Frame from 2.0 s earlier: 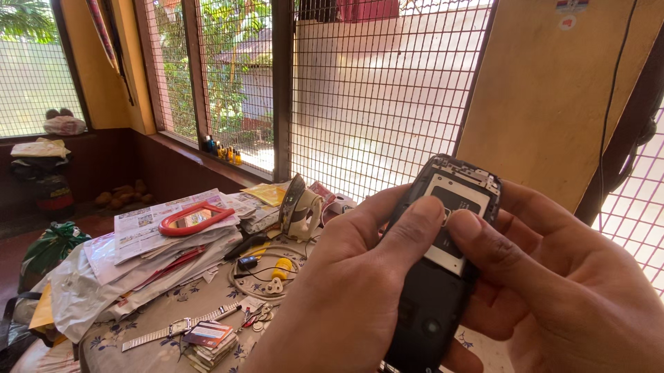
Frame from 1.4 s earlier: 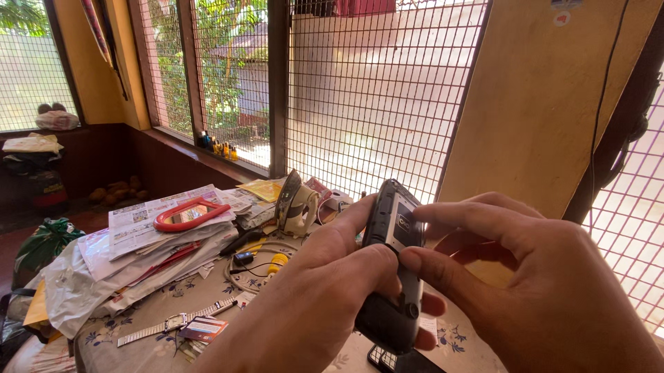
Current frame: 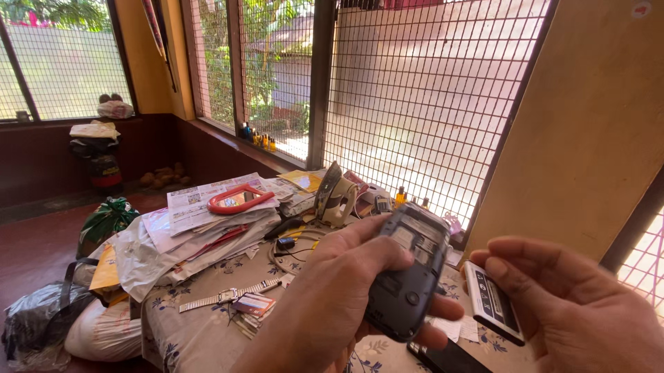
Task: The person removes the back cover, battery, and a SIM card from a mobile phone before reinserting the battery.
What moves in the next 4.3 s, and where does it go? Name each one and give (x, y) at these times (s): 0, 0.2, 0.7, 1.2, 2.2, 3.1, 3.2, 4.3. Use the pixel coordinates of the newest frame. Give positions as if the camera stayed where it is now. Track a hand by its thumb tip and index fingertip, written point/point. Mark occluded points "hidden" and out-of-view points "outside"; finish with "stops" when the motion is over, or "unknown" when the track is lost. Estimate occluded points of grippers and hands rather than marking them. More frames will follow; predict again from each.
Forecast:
black mobile phone body: (408, 271) (395, 272) (367, 270) (347, 336) (415, 295) (454, 175) (453, 176) (433, 175)
white and black phone battery: (493, 303) (482, 358) outside hidden hidden (526, 195) (531, 155) (536, 139)
black phone back cover: hidden hidden outside outside (395, 255) (413, 144) (411, 143) (394, 136)
left hand: (397, 248)/(415, 235) (390, 260)/(387, 227) (360, 251)/(388, 248) (340, 310)/(367, 292) (396, 260)/(406, 251) (439, 140)/(442, 140) (435, 142)/(440, 142) (418, 132)/(417, 132)
right hand: (513, 273)/(502, 261) (484, 325)/(459, 313) outside outside (443, 316)/(448, 289) (549, 207)/(538, 173) (552, 163)/(542, 137) (529, 152)/(537, 138)

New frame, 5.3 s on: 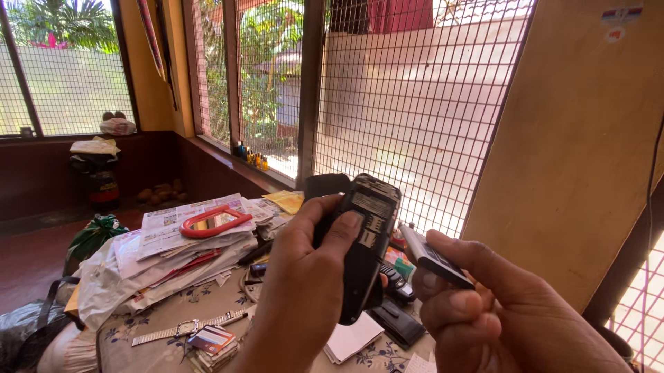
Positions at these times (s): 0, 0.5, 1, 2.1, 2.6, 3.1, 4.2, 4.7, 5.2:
black mobile phone body: (363, 247) (397, 339) (404, 333) (414, 307) (410, 275) (397, 298) (408, 286) (393, 279) (401, 287)
white and black phone battery: (436, 259) (419, 307) (425, 318) (479, 269) (487, 199) (471, 242) (480, 246) (457, 240) (463, 251)
black phone back cover: (328, 202) (374, 264) (369, 270) (377, 223) (367, 195) (369, 209) (378, 209) (359, 197) (365, 201)
left hand: (353, 215)/(357, 201) (386, 273)/(415, 286) (387, 275)/(408, 299) (409, 239)/(441, 263) (419, 197)/(438, 226) (396, 213)/(429, 265) (437, 218)/(440, 266) (411, 216)/(421, 242) (428, 238)/(424, 253)
right hand: (454, 244)/(438, 270) (450, 296)/(453, 308) (458, 331)/(467, 307) (492, 304)/(497, 247) (506, 226)/(489, 209) (492, 260)/(462, 221) (494, 246)/(484, 244) (524, 229)/(493, 237) (505, 255)/(492, 242)

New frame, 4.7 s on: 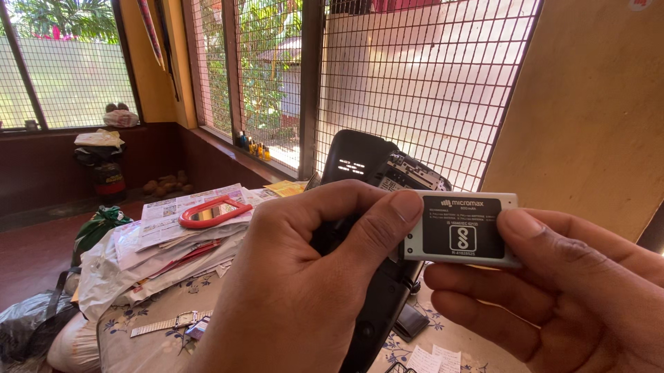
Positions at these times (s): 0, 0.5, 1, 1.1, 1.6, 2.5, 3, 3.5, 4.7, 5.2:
black mobile phone body: (389, 271) (398, 280) (403, 284) (399, 289) (405, 296) (402, 279) (430, 302) (397, 288) (393, 270) (384, 271)
white and black phone battery: (462, 229) (468, 241) (465, 244) (475, 243) (454, 242) (431, 210) (445, 213) (460, 225) (459, 215) (450, 217)
black phone back cover: (353, 181) (359, 186) (365, 190) (363, 198) (386, 200) (357, 174) (387, 210) (357, 192) (340, 175) (332, 177)
left hand: (409, 202)/(421, 230) (428, 227)/(424, 243) (434, 241)/(430, 248) (434, 245)/(427, 257) (428, 226)/(455, 256) (385, 178)/(413, 227) (445, 252)/(437, 284) (407, 209)/(417, 248) (405, 210)/(408, 214) (389, 201)/(395, 216)
right hand: (536, 217)/(501, 226) (514, 245)/(499, 231) (506, 247)/(508, 232) (505, 248)/(520, 227) (421, 277)/(458, 235) (485, 239)/(493, 221) (487, 207)/(489, 192) (479, 208)/(486, 186) (535, 205)/(510, 183) (526, 212)/(511, 179)

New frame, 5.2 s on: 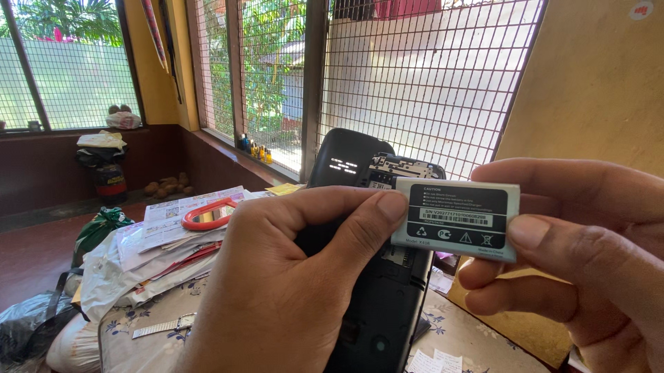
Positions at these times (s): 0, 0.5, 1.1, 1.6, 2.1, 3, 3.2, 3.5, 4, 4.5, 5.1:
black mobile phone body: (392, 271) (389, 269) (391, 268) (386, 268) (405, 273) (401, 276) (399, 277) (398, 274) (400, 264) (399, 256) (384, 235)
white and black phone battery: (456, 219) (455, 217) (455, 217) (452, 216) (472, 217) (470, 229) (482, 225) (481, 240) (490, 242) (507, 240) (476, 243)
black phone back cover: (340, 178) (335, 174) (335, 171) (332, 169) (347, 178) (340, 185) (337, 189) (331, 223) (326, 221) (338, 232) (325, 215)
left hand: (397, 202)/(402, 218) (396, 206)/(400, 216) (397, 205)/(397, 214) (395, 202)/(399, 214) (405, 198)/(415, 227) (412, 231)/(411, 239) (416, 228)/(415, 231) (411, 228)/(418, 208) (401, 228)/(414, 194) (414, 257)/(371, 160) (394, 244)/(302, 114)
right hand: (532, 214)/(517, 181) (535, 213)/(514, 182) (532, 212)/(515, 183) (518, 216)/(509, 184) (507, 227)/(515, 197) (495, 239)/(502, 224) (496, 243)/(510, 222) (488, 268)/(480, 234) (516, 252)/(510, 220) (541, 253)/(506, 243) (505, 261)/(480, 262)

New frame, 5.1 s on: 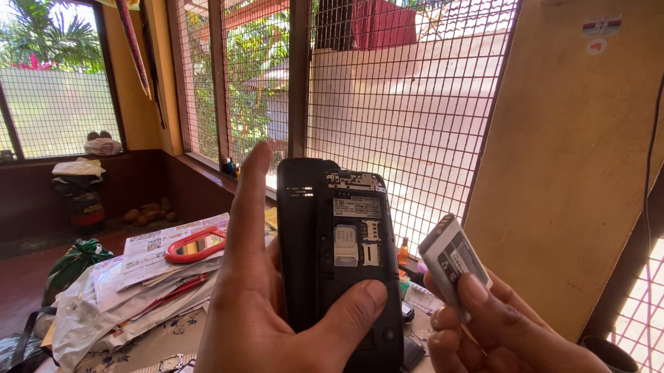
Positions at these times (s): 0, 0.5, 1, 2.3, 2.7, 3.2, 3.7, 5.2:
black mobile phone body: (359, 271) (366, 271) (370, 276) (381, 272) (362, 273) (366, 266) (379, 277) (417, 315)
white and black phone battery: (455, 265) (461, 230) (391, 236) (383, 236) (360, 237) (370, 234) (386, 246) (399, 309)
black phone back cover: (300, 254) (309, 249) (326, 237) (304, 207) (291, 216) (306, 230) (321, 238) (383, 251)
left hand: (368, 281)/(275, 153) (372, 287)/(284, 155) (374, 290)/(320, 161) (357, 256)/(332, 154) (341, 234)/(317, 169) (351, 236)/(363, 233) (361, 270)/(378, 235) (351, 265)/(379, 260)
right hand: (483, 283)/(461, 284) (472, 250)/(478, 229) (411, 287)/(392, 247) (420, 196)/(410, 209) (396, 229)/(393, 231) (407, 242)/(399, 233) (423, 262)/(408, 239) (461, 231)/(425, 251)

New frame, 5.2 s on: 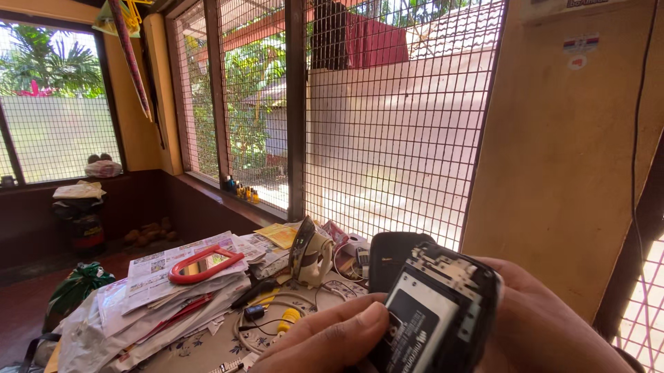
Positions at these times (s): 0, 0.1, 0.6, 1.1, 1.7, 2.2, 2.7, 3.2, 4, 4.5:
black mobile phone body: (431, 332) (441, 340) (374, 324) (385, 315) (422, 283) (404, 267) (405, 271) (409, 275) (392, 298) (419, 306)
white and black phone battery: (413, 326) (425, 330) (381, 287) (395, 291) (443, 261) (420, 256) (423, 264) (421, 266) (411, 271) (416, 275)
black phone back cover: (392, 267) (444, 232) (489, 332) (528, 325) (550, 290) (539, 276) (543, 270) (547, 265) (526, 274) (470, 295)
left hand: (364, 284)/(390, 278) (366, 288)/(393, 276) (355, 290)/(398, 304) (380, 309)/(389, 270) (407, 276)/(419, 241) (394, 275)/(399, 235) (408, 287)/(409, 239) (401, 272)/(393, 235) (366, 273)/(381, 263) (371, 257)/(389, 276)
right hand: (469, 246)/(433, 267) (484, 242)/(444, 267) (519, 287)/(468, 291) (509, 269)/(483, 280) (484, 244)/(479, 253) (471, 246)/(474, 262) (465, 245)/(468, 262) (452, 258)/(467, 253) (457, 255)/(469, 259) (457, 268)/(462, 253)

